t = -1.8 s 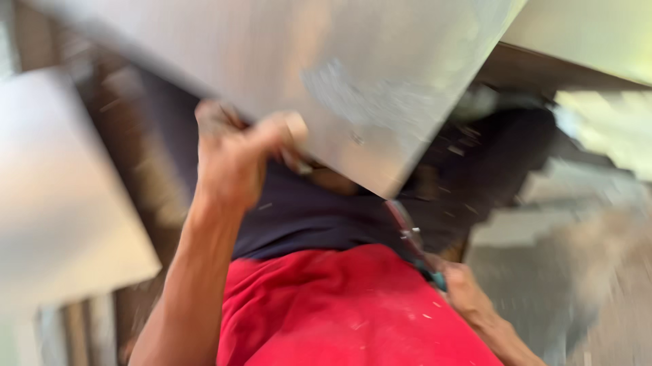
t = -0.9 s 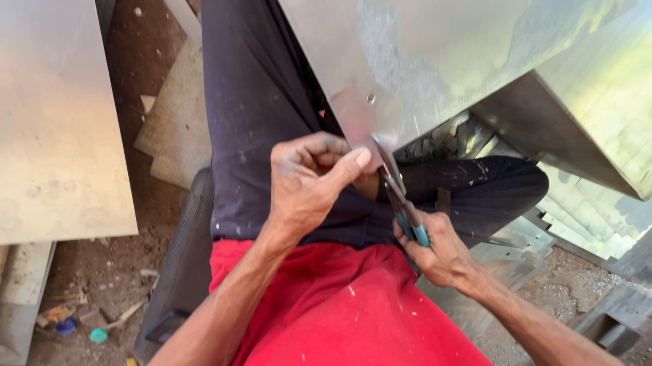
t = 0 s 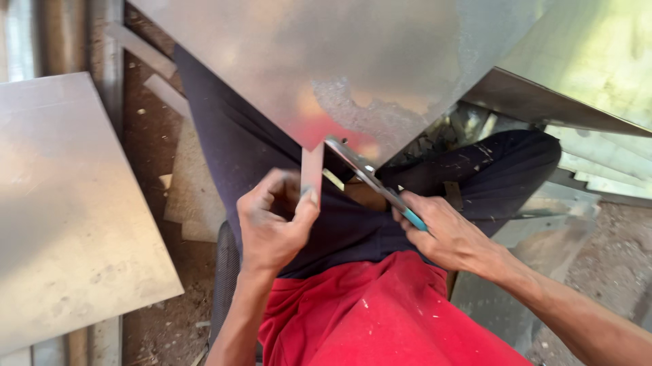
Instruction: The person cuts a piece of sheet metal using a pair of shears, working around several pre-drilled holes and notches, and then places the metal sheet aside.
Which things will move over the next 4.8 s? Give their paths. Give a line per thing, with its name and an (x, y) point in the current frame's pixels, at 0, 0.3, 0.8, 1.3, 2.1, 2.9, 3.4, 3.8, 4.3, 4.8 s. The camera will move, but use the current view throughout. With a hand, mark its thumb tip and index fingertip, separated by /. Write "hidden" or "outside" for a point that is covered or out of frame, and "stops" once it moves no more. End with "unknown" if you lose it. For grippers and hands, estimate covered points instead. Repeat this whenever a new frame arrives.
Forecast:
teal-handled metal shears: (375, 183) (445, 227) (381, 186) (342, 172) (455, 220) (475, 227) (464, 223) (427, 184) (410, 159) (400, 144)
metal sheet with a rough grey patch: (336, 56) (343, 66) (299, 80) (264, 88) (362, 84) (496, 113) (411, 98) (291, 89) (286, 94) (280, 99)
left hand: (325, 193)/(315, 185) (331, 181)/(320, 157) (226, 188)/(238, 183) (211, 198)/(217, 177) (429, 177)/(430, 180) (521, 180)/(516, 179) (432, 183)/(430, 186) (333, 154)/(317, 144) (330, 174)/(332, 168) (293, 146)/(303, 139)
right hand: (411, 227)/(404, 218) (447, 260)/(440, 253) (425, 233)/(385, 213) (391, 204)/(369, 193) (455, 282)/(429, 256) (459, 274)/(443, 258) (477, 256)/(475, 243) (450, 225)/(439, 219) (445, 203)/(418, 185) (442, 179)/(421, 168)

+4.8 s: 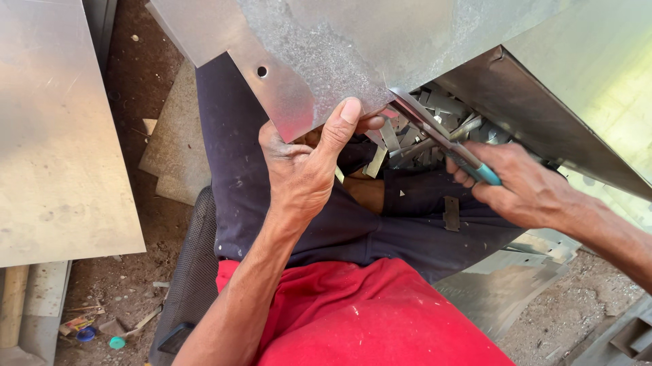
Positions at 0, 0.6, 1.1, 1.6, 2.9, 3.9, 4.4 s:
teal-handled metal shears: (443, 140) (388, 163) (425, 140) (428, 134) (381, 173) (475, 272) (475, 272)
metal sheet with a rough grey patch: (346, 51) (331, 44) (351, 32) (349, 41) (396, 43) outside outside
left hand: (351, 109)/(362, 104) (363, 101)/(365, 94) (352, 101)/(352, 98) (351, 100)/(353, 98) (319, 107)/(314, 88) outside/(579, 350) outside/(579, 335)
right hand: (478, 188)/(457, 171) (377, 239)/(364, 213) (453, 199)/(429, 176) (455, 191)/(442, 175) (386, 221)/(375, 206) (478, 288)/(468, 250) (447, 272)/(437, 234)

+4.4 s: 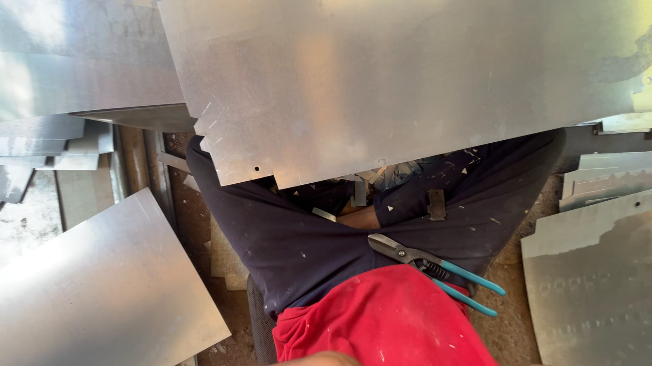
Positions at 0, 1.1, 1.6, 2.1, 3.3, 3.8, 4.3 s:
metal sheet with a rough grey patch: (397, 76) outside (505, 41) (651, 39) (641, 131) stops
metal sheet with a round dimple: (87, 56) (87, 56) (87, 56) (87, 56) outside (321, 73) (345, 82)
left hand: (457, 364)/(476, 279) (290, 90)/(276, 77) (442, 185)/(439, 204) (485, 202)/(471, 206) (466, 200)/(462, 192) (424, 179)/(496, 147) (454, 183)/(523, 162)
right hand: (414, 272)/(404, 240) (583, 151)/(578, 165) (612, 286)/(593, 274) (639, 165)/(637, 166) (617, 7)/outside (476, 238)/(479, 227) (468, 255)/(489, 227)

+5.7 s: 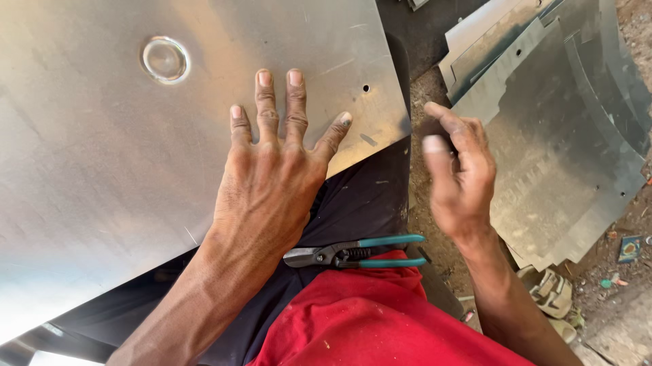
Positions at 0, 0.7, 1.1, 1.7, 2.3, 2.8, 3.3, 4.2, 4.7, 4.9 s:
teal-handled metal shears: (348, 254) (348, 254) (363, 229) (314, 246) (276, 267) (367, 232) (363, 225) (355, 219) (400, 197) (401, 209)
metal sheet with a round dimple: (168, 127) (171, 127) (173, 159) (127, 263) (125, 290) (149, 206) (191, 191) (185, 195) (151, 178) (140, 170)
left hand: (299, 170)/(343, 116) (336, 189)/(336, 133) (303, 157)/(315, 153) (195, 322)/(202, 301) (181, 348)/(192, 326) (260, 220)/(272, 211) (292, 197)/(297, 185) (316, 220)/(314, 212) (308, 205)/(297, 195) (313, 167)/(300, 155)
right hand: (435, 143)/(431, 117) (391, 185)/(395, 161) (408, 239)/(405, 219) (377, 278)/(343, 257) (334, 283)/(323, 266) (392, 309)/(363, 270) (364, 294)/(346, 258) (361, 267)/(341, 251) (422, 245)/(421, 241) (407, 268)/(405, 264)

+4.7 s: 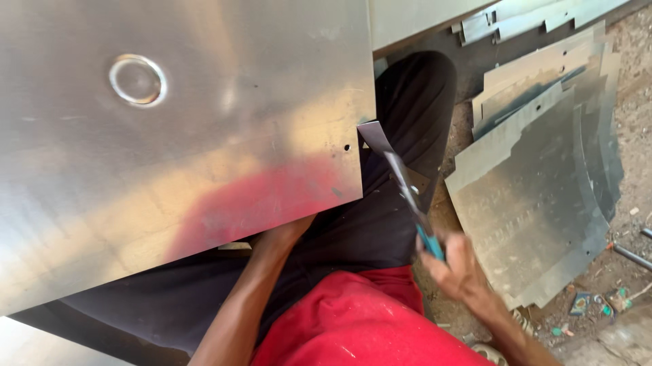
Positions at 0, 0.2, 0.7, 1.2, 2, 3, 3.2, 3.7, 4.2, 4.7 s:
teal-handled metal shears: (412, 203) (410, 216) (412, 217) (390, 191) (392, 196) (291, 241) (298, 234) (306, 231) (364, 221) (370, 207)
metal sheet with a round dimple: (178, 122) (173, 111) (161, 108) (200, 85) (211, 108) (173, 191) (174, 193) (161, 196) (164, 153) (178, 148)
left hand: (333, 187)/(324, 175) (348, 152)/(337, 138) (330, 177)/(319, 159) (369, 136)/(371, 127) (376, 136)/(379, 129) (252, 239)/(234, 220) (252, 241)/(234, 221) (255, 258)/(245, 234) (317, 169)/(321, 157) (319, 177)/(318, 162)
right hand: (424, 252)/(422, 248) (404, 270)/(401, 267) (405, 269)/(401, 264) (362, 259)/(343, 227) (362, 256)/(351, 241) (394, 224)/(369, 208) (396, 219)/(387, 204) (396, 215)/(396, 205) (392, 274)/(371, 254) (381, 260)/(374, 254)

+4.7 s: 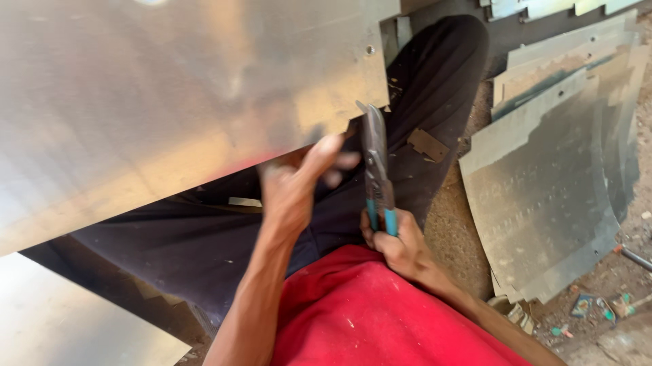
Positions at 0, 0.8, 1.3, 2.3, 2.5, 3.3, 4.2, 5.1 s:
teal-handled metal shears: (378, 178) (367, 167) (348, 183) (413, 155) (407, 155) (384, 162) (281, 167) (366, 136)
metal sheet with a round dimple: (183, 97) (171, 124) (165, 113) (192, 108) (176, 115) (96, 181) (55, 247) (138, 189)
left hand: (328, 144)/(326, 131) (254, 151)/(273, 142) (315, 125)/(310, 111) (351, 133)/(336, 103) (318, 180)/(291, 137) (186, 195)/(181, 173) (141, 240)/(140, 227) (272, 148)/(280, 140)
right hand: (379, 239)/(371, 234) (410, 215)/(392, 199) (343, 263)/(326, 232) (410, 211)/(403, 206) (408, 207)/(407, 206) (404, 208)/(393, 208) (321, 181)/(322, 175) (428, 155)/(425, 146)

